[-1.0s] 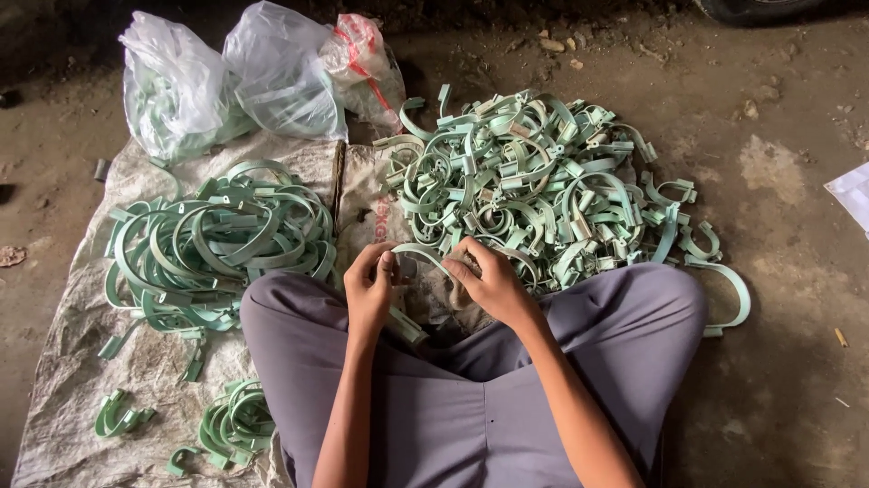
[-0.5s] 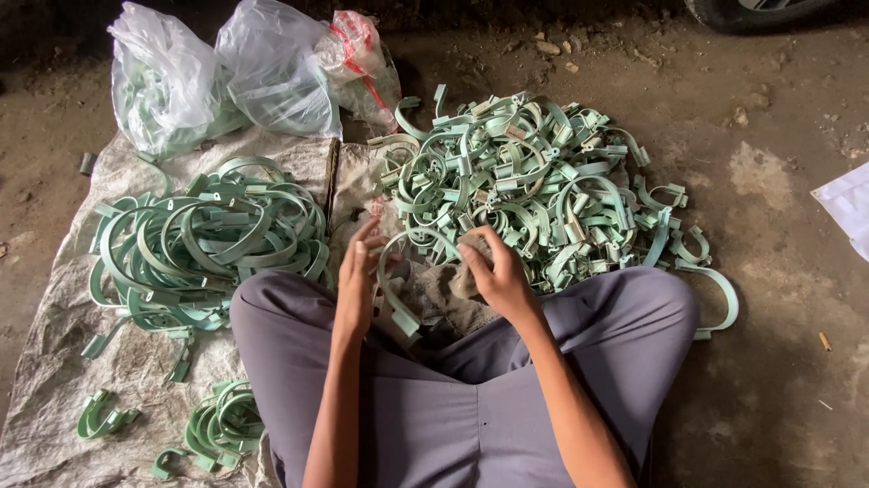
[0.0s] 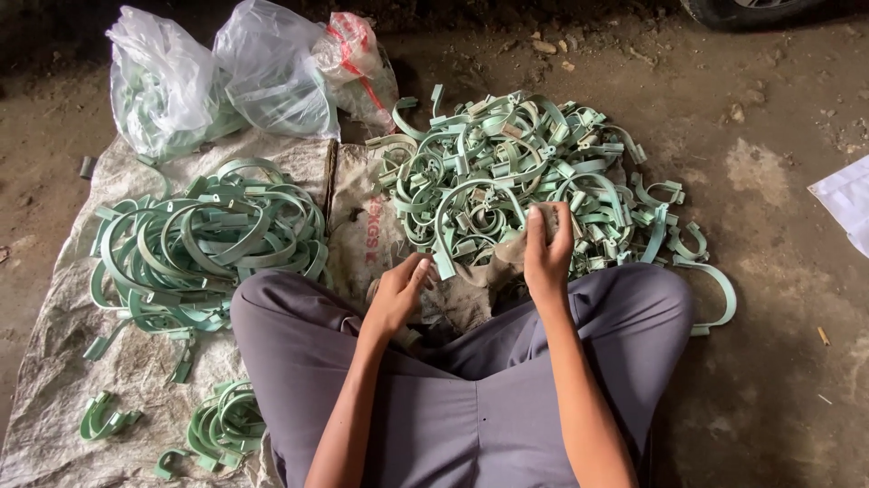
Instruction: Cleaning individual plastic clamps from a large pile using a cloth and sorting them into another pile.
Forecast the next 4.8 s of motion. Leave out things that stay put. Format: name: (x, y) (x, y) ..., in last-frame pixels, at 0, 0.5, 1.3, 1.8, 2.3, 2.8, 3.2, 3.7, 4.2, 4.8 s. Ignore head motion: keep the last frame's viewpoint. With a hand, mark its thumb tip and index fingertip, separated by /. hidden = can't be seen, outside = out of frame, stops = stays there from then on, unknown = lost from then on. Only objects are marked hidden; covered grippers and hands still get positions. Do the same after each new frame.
mint green curved plastic clamp: (471, 184) (456, 193) (454, 208) (413, 230) (418, 276) (408, 281) (402, 293) (387, 275) (384, 277) (399, 284)
brown cleaning cloth: (500, 264) (485, 263) (479, 280) (463, 277) (474, 283) (441, 290) (413, 284) (404, 303) (428, 290) (425, 287)
left hand: (425, 262)/(439, 263) (426, 268)/(444, 239) (418, 284)/(423, 227) (430, 271)/(442, 250) (426, 265)/(407, 237) (379, 247)/(399, 238) (383, 247)/(408, 245) (367, 247)/(395, 240) (357, 245)/(382, 235) (381, 248)/(405, 243)
right hand: (534, 211)/(530, 213) (506, 220)/(500, 218) (497, 224)/(496, 238) (449, 248)/(446, 251) (469, 244)/(461, 245) (429, 287)/(425, 276) (395, 279)/(390, 276) (398, 296)/(383, 287) (401, 322)/(389, 311) (406, 281)/(411, 272)

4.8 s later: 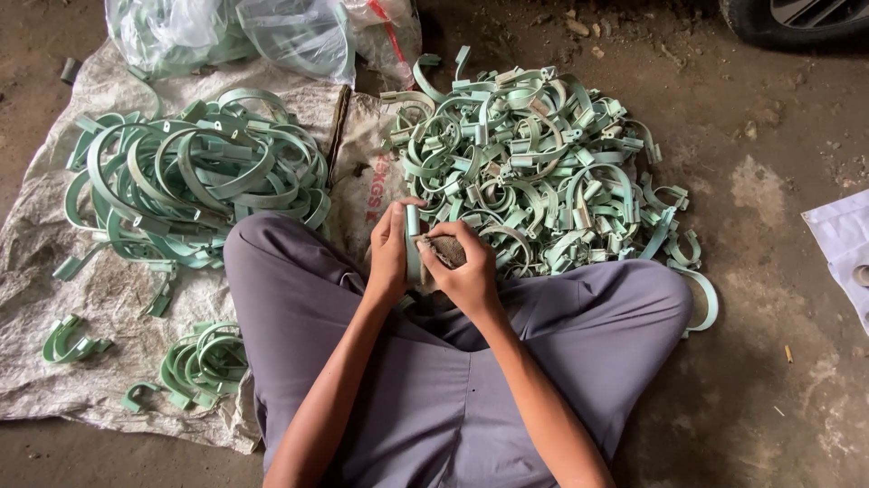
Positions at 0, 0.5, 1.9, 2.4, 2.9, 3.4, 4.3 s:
mint green curved plastic clamp: (413, 247) (370, 241) (444, 245) (440, 246) (449, 247) (466, 241) (469, 238)
brown cleaning cloth: (443, 253) (415, 269) (472, 249) (462, 245) (465, 259) (474, 269) (482, 262)
left hand: (400, 207)/(424, 206) (345, 196)/(368, 188) (453, 243)/(456, 223) (443, 246)/(450, 232) (451, 252)/(456, 237) (462, 252)/(467, 234) (459, 256)/(458, 235)
right hand: (423, 245)/(430, 235) (410, 251)/(414, 248) (457, 224)/(466, 217) (447, 225)/(453, 217) (458, 221)/(458, 220) (472, 217)/(469, 218) (482, 211)/(480, 211)

